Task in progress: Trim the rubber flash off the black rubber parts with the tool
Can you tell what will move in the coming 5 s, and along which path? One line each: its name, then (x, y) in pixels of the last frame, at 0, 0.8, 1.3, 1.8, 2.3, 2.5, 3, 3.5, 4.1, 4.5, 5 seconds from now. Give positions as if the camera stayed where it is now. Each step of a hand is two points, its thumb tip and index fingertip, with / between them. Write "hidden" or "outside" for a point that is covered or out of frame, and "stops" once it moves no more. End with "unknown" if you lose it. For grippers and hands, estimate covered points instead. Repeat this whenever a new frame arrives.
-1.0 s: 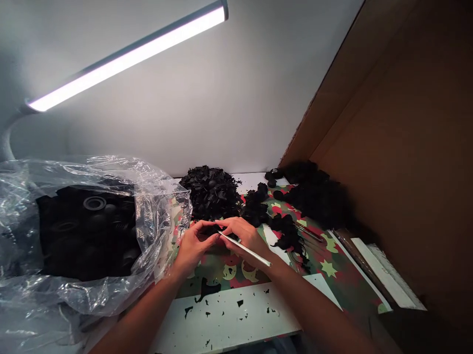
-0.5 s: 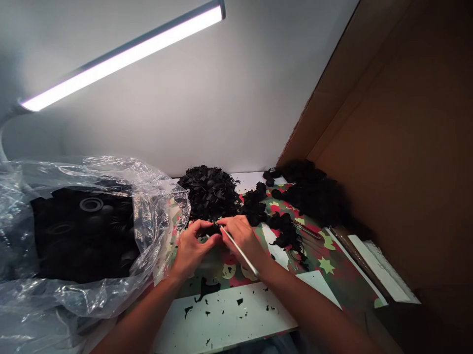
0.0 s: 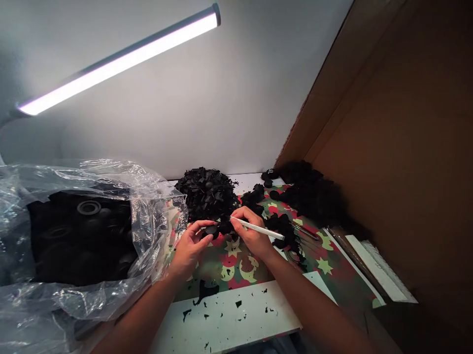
white trimming tool: (257, 228) (213, 245) (215, 254) (216, 268) (223, 256) (232, 237) (232, 255) (217, 263) (246, 220) (236, 230) (241, 224)
round black rubber part: (211, 231) (209, 230) (207, 237) (211, 232) (203, 227) (206, 228) (206, 232) (207, 236) (206, 234) (211, 234) (214, 226)
left hand: (215, 234)/(213, 224) (213, 233)/(213, 226) (213, 242)/(217, 234) (213, 227)/(211, 233) (198, 222)/(202, 218) (203, 230)/(203, 219) (213, 235)/(212, 228) (210, 237)/(215, 232) (210, 235)/(209, 231) (215, 238)/(214, 228) (214, 233)/(210, 216)
right hand: (233, 218)/(235, 225) (216, 229)/(216, 230) (214, 237)/(213, 238) (212, 239)/(216, 250) (210, 240)/(214, 244) (216, 225)/(215, 233) (215, 233)/(211, 229) (218, 233)/(216, 241) (234, 217)/(233, 222) (218, 225)/(219, 235) (220, 226)/(223, 236)

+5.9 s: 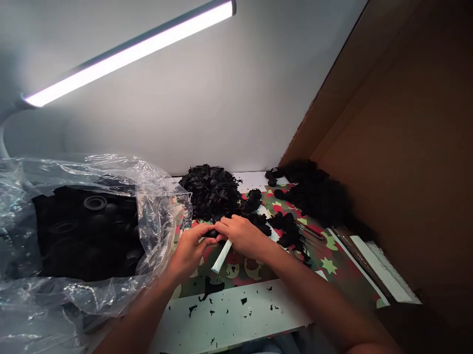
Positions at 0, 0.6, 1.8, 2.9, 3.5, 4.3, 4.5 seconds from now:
white trimming tool: (222, 255) (216, 271) (248, 224) (257, 219) (256, 245) (251, 246) (249, 247)
left hand: (213, 237)/(223, 232) (220, 227)/(221, 233) (220, 234)/(217, 222) (215, 232)/(209, 225) (217, 236)/(215, 228) stops
right hand: (220, 231)/(217, 235) (215, 237)/(218, 245) (224, 227)/(228, 244) (238, 213)/(228, 229) (226, 237)/(227, 241) (225, 238)/(224, 242) (223, 239)/(223, 243)

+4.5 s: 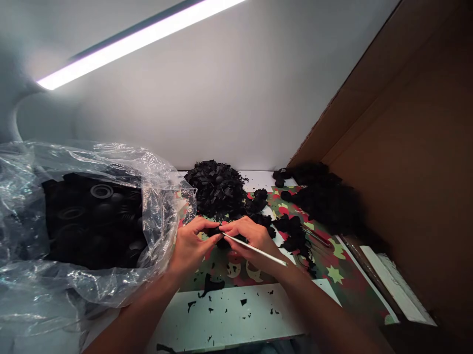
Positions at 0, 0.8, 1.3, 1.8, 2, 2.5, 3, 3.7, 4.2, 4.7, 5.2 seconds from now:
white trimming tool: (253, 249) (262, 251) (258, 257) (252, 264) (248, 272) (270, 229) (259, 231) (236, 270) (268, 245) (258, 259) (257, 258)
round black rubber part: (213, 232) (218, 230) (217, 233) (215, 234) (216, 235) (216, 224) (217, 225) (203, 213) (213, 223) (215, 229) (215, 229)
left hand: (220, 234)/(219, 227) (221, 234)/(219, 228) (220, 234)/(220, 231) (220, 234)/(220, 233) (221, 234)/(220, 234) (212, 218)/(216, 212) (215, 222)/(217, 215) (198, 211)/(201, 209) (205, 215)/(214, 214) (208, 217)/(221, 227) (208, 218)/(223, 224)
right hand: (227, 238)/(227, 242) (232, 232)/(230, 239) (231, 240)/(229, 244) (228, 241)/(229, 249) (228, 240)/(227, 250) (241, 216)/(243, 225) (230, 230)/(236, 235) (220, 279)/(227, 286) (236, 235)/(238, 240) (229, 244)/(227, 250) (229, 242)/(224, 245)

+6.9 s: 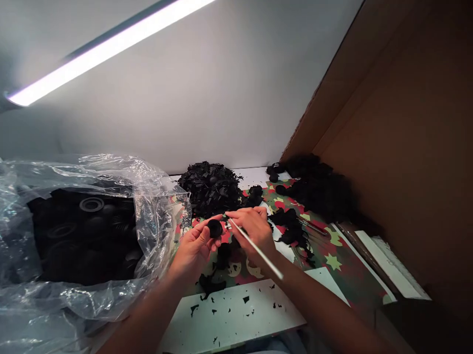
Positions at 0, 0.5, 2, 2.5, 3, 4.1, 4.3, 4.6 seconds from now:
white trimming tool: (255, 247) (259, 248) (259, 248) (257, 251) (250, 268) (261, 226) (244, 242) (258, 241)
round black rubber part: (214, 229) (214, 228) (213, 228) (214, 228) (214, 229) (142, 227) (101, 223) hidden
black rubber part with ragged flash: (224, 252) (224, 252) (224, 252) (224, 252) (224, 252) (224, 252) (226, 253) (223, 236)
left hand: (211, 226)/(219, 217) (212, 226)/(220, 217) (208, 224)/(213, 224) (210, 225)/(214, 226) (211, 226)/(214, 226) (154, 231)/(145, 207) (107, 226)/(98, 209) (220, 238)/(216, 218)
right hand: (232, 224)/(227, 228) (226, 239)/(226, 246) (225, 241)/(227, 247) (225, 242)/(224, 248) (224, 242)/(216, 245) (236, 229)/(243, 236) (228, 249)/(233, 253) (232, 233)/(228, 237)

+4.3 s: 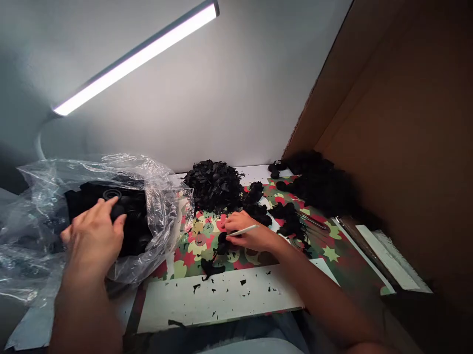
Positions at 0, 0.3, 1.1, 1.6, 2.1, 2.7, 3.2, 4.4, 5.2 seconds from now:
white trimming tool: (242, 231) (253, 229) (248, 241) (250, 225) (248, 229) (245, 225) (261, 209) (227, 245) (244, 231)
black rubber part with ragged flash: (224, 240) (221, 224) (212, 221) (220, 217) (212, 222) (212, 222) (214, 218) (214, 225) (218, 218)
left hand: (123, 213)/(116, 199) (217, 225)/(215, 208) (220, 226)/(214, 207) (217, 224)/(216, 208) (221, 224)/(221, 215) (221, 224)/(217, 222) (218, 221)/(216, 207) (218, 224)/(223, 221) (217, 220)/(219, 214)
right hand: (227, 237)/(231, 241) (229, 222)/(226, 226) (224, 226)/(222, 228) (228, 213)/(226, 218) (225, 221)/(224, 225) (228, 212)/(226, 219) (238, 206)/(243, 213) (223, 223)/(227, 232) (230, 212)/(227, 212)

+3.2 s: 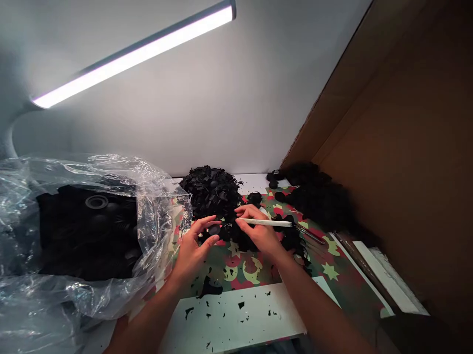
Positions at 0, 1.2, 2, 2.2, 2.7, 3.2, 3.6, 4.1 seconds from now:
white trimming tool: (264, 222) (227, 262) (246, 248) (232, 259) (246, 211) (233, 254) (218, 268) (242, 208)
left hand: (217, 234)/(216, 217) (217, 237)/(222, 233) (217, 233)/(218, 226) (217, 235)/(220, 228) (222, 239)/(223, 229) (224, 240)/(219, 228) (220, 241)/(218, 235) (221, 240)/(217, 232)
right hand: (239, 218)/(245, 226) (222, 236)/(226, 247) (231, 225)/(228, 225) (225, 231)/(219, 228) (240, 212)/(240, 221) (225, 232)/(222, 229) (229, 233)/(226, 239) (240, 217)/(240, 222)

